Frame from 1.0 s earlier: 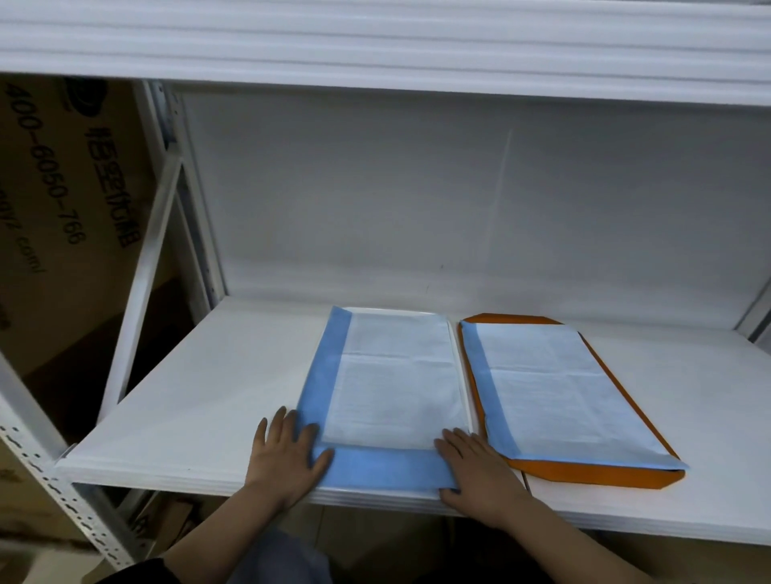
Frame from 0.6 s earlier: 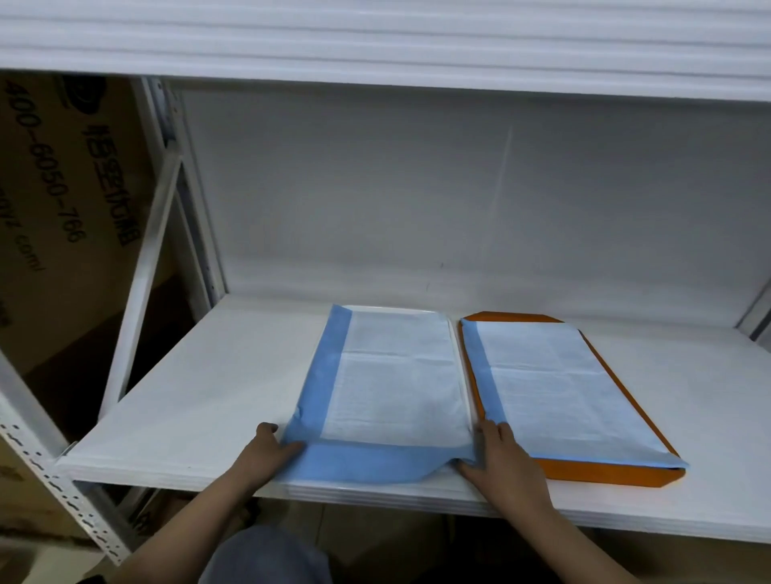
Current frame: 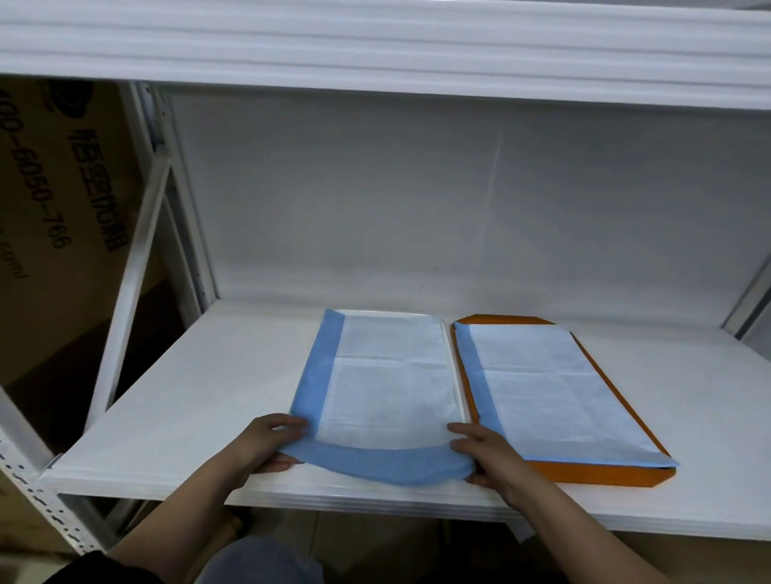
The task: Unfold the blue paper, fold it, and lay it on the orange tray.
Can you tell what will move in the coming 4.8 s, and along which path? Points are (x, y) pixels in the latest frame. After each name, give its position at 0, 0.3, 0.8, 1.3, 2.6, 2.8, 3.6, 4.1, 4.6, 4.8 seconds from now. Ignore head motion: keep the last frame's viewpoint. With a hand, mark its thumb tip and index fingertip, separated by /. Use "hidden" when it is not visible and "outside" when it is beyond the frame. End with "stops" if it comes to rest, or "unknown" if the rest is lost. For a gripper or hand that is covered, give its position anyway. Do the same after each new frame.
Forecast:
blue and white paper pad: (378, 397) (377, 394) (378, 387) (377, 383) stops
left hand: (303, 428)/(308, 425) (301, 437)/(308, 425) (300, 425)/(306, 406) (297, 412)/(302, 410) (313, 452)/(325, 443) (280, 473)/(320, 426) (298, 435)/(315, 402) (291, 488)/(281, 477) (303, 438)/(313, 409) (340, 409)/(342, 387)
right hand: (449, 440)/(443, 425) (438, 438)/(431, 429) (437, 425)/(436, 409) (445, 416)/(448, 405) (413, 435)/(416, 441) (443, 451)/(413, 432) (476, 508)/(455, 478) (478, 527)/(466, 484) (463, 426)/(438, 414) (443, 380)/(430, 367)

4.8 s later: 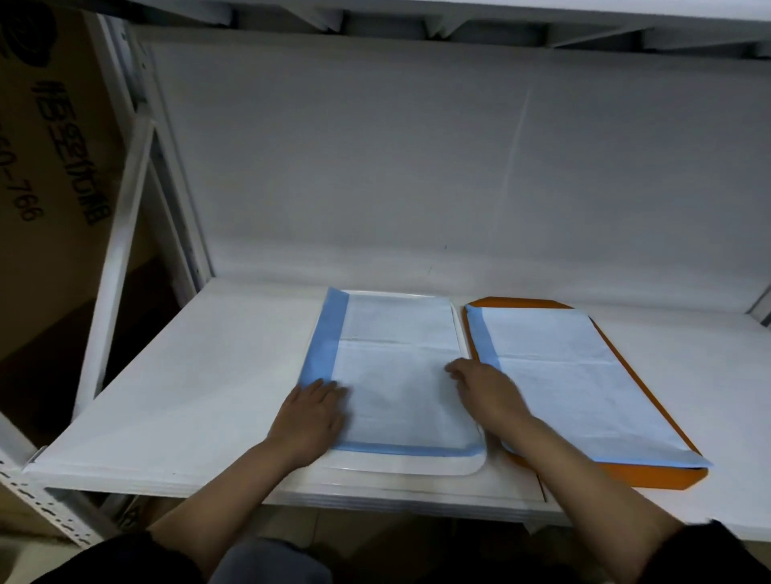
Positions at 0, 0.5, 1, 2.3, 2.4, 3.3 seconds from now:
left hand: (347, 404)/(348, 378) (364, 394)/(354, 393) (396, 350)/(396, 322) (374, 335)/(365, 339) (363, 332)/(351, 336) (351, 328)/(347, 327)
right hand: (460, 372)/(445, 358) (405, 393)/(419, 362) (364, 329)/(373, 313) (382, 316)/(392, 302) (394, 316)/(407, 302) (432, 325)/(442, 321)

